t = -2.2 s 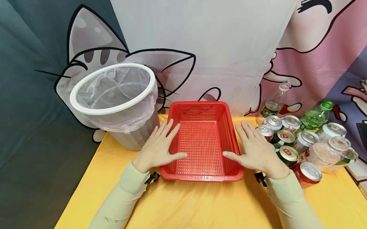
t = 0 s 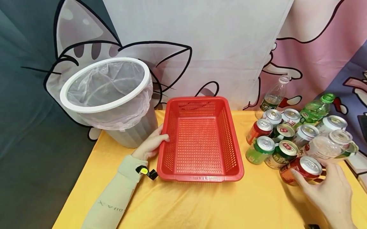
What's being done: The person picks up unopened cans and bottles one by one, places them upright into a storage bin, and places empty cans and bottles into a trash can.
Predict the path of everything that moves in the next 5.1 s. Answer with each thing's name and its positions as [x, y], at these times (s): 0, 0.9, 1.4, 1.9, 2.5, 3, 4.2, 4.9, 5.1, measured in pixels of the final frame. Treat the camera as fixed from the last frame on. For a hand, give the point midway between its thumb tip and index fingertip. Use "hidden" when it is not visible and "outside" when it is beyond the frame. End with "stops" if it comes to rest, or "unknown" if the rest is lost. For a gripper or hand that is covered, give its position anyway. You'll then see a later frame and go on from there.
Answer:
red plastic basket: [200, 139] [204, 146] stops
red cola can: [300, 170] [306, 170] [283, 147] [232, 118] [199, 114] [190, 117] [187, 118] stops
right hand: [306, 168] [313, 167] [288, 143] [233, 112] [198, 110] [188, 114] [187, 114] [202, 117] [214, 119]

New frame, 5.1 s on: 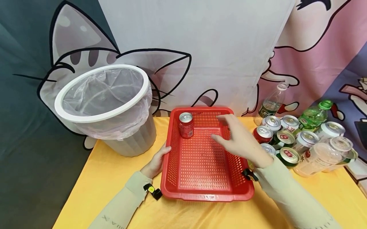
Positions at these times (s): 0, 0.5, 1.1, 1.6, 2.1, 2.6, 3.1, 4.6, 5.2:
dark green gold-topped can: [286, 158] [286, 158] [286, 158] [283, 160] [283, 160] [285, 163] [290, 166] [244, 136] [213, 125]
right hand: [215, 126] [253, 139] [286, 152] [290, 158] [288, 159] [290, 163] [298, 165] [246, 131] [216, 120]

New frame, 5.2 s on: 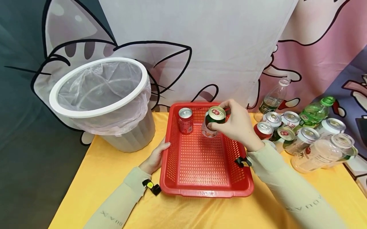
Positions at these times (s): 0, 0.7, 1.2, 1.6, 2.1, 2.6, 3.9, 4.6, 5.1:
dark green gold-topped can: [213, 122] [205, 123] [202, 121] stops
right hand: [216, 116] [204, 118] [202, 116] [200, 117] [202, 118] [208, 118] [250, 138] [266, 148] [267, 151]

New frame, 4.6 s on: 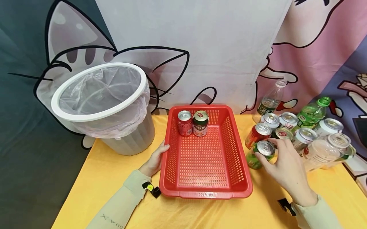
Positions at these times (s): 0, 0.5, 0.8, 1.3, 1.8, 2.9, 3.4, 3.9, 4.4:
bright green soda can: [260, 155] [260, 155] [260, 155] [259, 156] [264, 155] [248, 133] [227, 128] [221, 125] [219, 121]
right hand: [264, 149] [265, 151] [265, 152] [264, 153] [268, 151] [251, 126] [230, 122] [223, 119] [220, 115]

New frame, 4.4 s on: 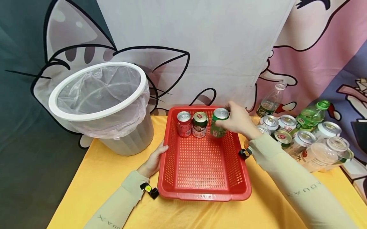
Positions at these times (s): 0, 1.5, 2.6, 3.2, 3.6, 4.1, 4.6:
right hand: [220, 116] [214, 118] [220, 114] [240, 115] [252, 124] [259, 129] [258, 130]

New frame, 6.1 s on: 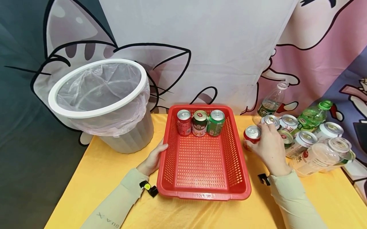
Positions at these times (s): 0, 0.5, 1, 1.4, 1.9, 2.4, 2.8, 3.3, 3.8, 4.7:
red and orange can: [251, 138] [250, 138] [250, 138] [252, 136] [256, 134] [255, 130] [242, 126] [204, 131] [185, 140] [182, 138]
right hand: [253, 134] [252, 135] [252, 135] [254, 133] [257, 130] [255, 126] [242, 121] [203, 128] [184, 138] [181, 134]

